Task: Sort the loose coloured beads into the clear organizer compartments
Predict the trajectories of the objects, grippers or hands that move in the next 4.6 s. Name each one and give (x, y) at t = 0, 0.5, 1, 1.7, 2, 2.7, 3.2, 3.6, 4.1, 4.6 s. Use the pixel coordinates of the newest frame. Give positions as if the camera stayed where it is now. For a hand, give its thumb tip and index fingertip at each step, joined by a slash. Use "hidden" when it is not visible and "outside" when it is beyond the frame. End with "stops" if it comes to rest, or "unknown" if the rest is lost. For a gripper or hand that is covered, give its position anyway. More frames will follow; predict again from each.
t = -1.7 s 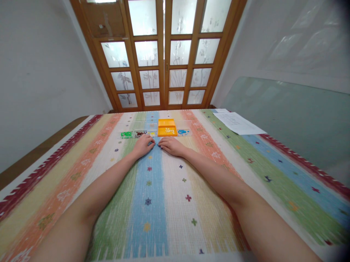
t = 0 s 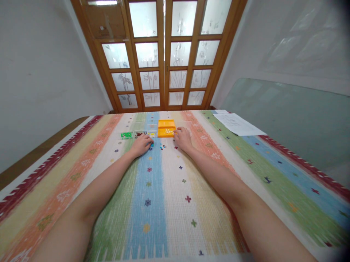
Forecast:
left hand: (151, 144)/(154, 144) (150, 145)/(151, 146) (147, 142)/(148, 142) (154, 146)/(156, 145) (155, 147)/(156, 147) (142, 135)/(142, 135) (134, 132)/(135, 132) (130, 131)/(130, 130) (125, 132)/(125, 132) (126, 133)/(125, 133)
right hand: (176, 133)/(174, 133) (173, 135)/(171, 134) (171, 137)/(169, 136) (166, 141)/(166, 142) (165, 143)/(164, 144) (157, 151)/(152, 147) (155, 152)/(150, 149) (156, 152)/(151, 150) stops

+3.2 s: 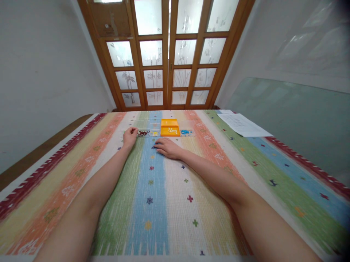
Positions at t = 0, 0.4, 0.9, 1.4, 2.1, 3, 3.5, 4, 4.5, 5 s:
left hand: (137, 130)/(138, 131) (133, 129)/(133, 128) (128, 130)/(128, 130) (129, 131)/(128, 131) (130, 130)/(130, 130) (157, 146)/(159, 146) (153, 141)/(153, 142) (153, 141)/(153, 142) (155, 143)/(157, 144) (163, 150)/(166, 150)
right hand: (157, 151)/(152, 148) (158, 150)/(153, 148) (159, 150)/(154, 148) (160, 149)/(155, 146) (175, 132)/(173, 130) (172, 137)/(170, 138) (161, 150)/(156, 148) (161, 150)/(157, 150) (180, 130)/(177, 130) (179, 132)/(177, 132)

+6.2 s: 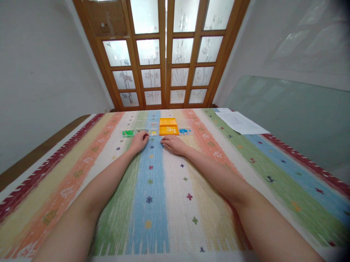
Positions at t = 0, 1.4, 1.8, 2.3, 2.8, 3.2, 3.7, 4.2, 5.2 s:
left hand: (148, 137)/(149, 137) (151, 139)/(154, 139) (152, 140)/(155, 139) (156, 145)/(162, 143) (156, 145)/(159, 144) (154, 143)/(156, 143) (148, 138)/(150, 138) (140, 132)/(141, 132) (156, 142)/(158, 142)
right hand: (163, 145)/(160, 145) (171, 138)/(170, 138) (166, 146)/(163, 145) (164, 148)/(163, 146) (164, 145)/(164, 146) (163, 146)/(163, 146) (186, 128)/(185, 129) (176, 133)/(175, 134) (167, 144)/(168, 144)

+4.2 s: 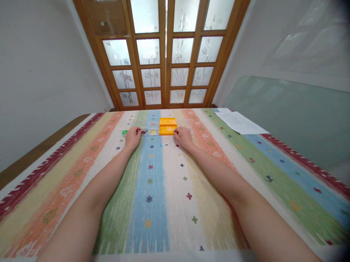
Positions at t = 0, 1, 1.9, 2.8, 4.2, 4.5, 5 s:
left hand: (140, 131)/(141, 131) (156, 141)/(158, 142) (158, 143)/(161, 143) (165, 150)/(165, 150) (145, 134)/(146, 134) (148, 136)/(150, 136) (159, 144)/(162, 137)
right hand: (176, 133)/(175, 134) (167, 143)/(168, 144) (174, 134)/(173, 135) (177, 133)/(175, 133) (169, 138)/(168, 139) (185, 127)/(184, 127) (187, 124)/(186, 120)

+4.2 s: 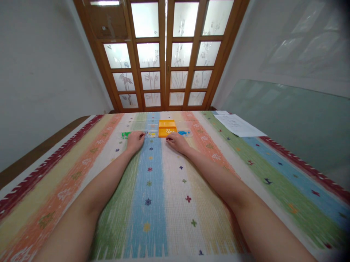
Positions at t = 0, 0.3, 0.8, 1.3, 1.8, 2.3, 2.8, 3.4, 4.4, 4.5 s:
left hand: (144, 136)/(145, 136) (147, 138)/(149, 138) (158, 147)/(161, 139) (159, 147)/(162, 139) (162, 147)/(164, 139) (161, 148)/(163, 140) (161, 148)/(164, 142) (153, 137)/(156, 130) (154, 143)/(156, 135) (155, 143)/(156, 135)
right hand: (168, 140)/(167, 141) (184, 129)/(183, 130) (186, 126)/(185, 122) (184, 132)/(182, 132) (182, 127)/(180, 127) (174, 123)/(173, 120) (177, 128)/(175, 126) (170, 136)/(166, 133) stops

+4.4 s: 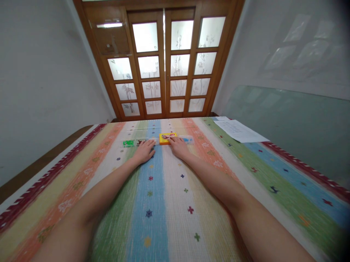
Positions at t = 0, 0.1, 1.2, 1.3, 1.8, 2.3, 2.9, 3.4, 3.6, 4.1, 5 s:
clear box of green beads: (129, 143) (129, 143) (129, 143) (129, 143) (129, 143) (127, 142) (127, 143) (130, 143) (131, 142) (136, 141) (137, 141)
clear box of brown beads: (141, 143) (141, 143) (141, 141) (141, 141) (142, 140) (141, 141) (141, 141) (143, 141) (144, 141) (148, 140) (151, 140)
clear box of yellow beads: (154, 141) (154, 140) (154, 141) (154, 141) (154, 141) (154, 141) (154, 141) (154, 141) (154, 141) (159, 139) (162, 138)
orange hinged box: (168, 138) (168, 138) (169, 137) (169, 137) (169, 137) (169, 137) (169, 137) (169, 137) (169, 137) (174, 136) (176, 136)
clear box of blue beads: (186, 140) (186, 140) (186, 140) (186, 140) (186, 140) (186, 140) (186, 140) (189, 138) (188, 138) (192, 137) (194, 136)
left hand: (155, 151)/(157, 143) (156, 151)/(157, 143) (142, 150)/(144, 142) (142, 150)/(144, 141) (142, 146)/(142, 139) (129, 145)/(130, 137) (133, 149)/(131, 141) (138, 149)/(136, 141) (140, 150)/(138, 141) (147, 149)/(144, 140) (149, 150)/(146, 140)
right hand: (172, 143)/(168, 138) (172, 143)/(167, 138) (175, 142)/(171, 138) (175, 142)/(172, 138) (176, 142)/(171, 138) (175, 142)/(171, 138) (173, 143)/(171, 139) (177, 140)/(177, 137) (182, 138)/(182, 137) (180, 139)/(182, 136) (179, 141)/(183, 135)

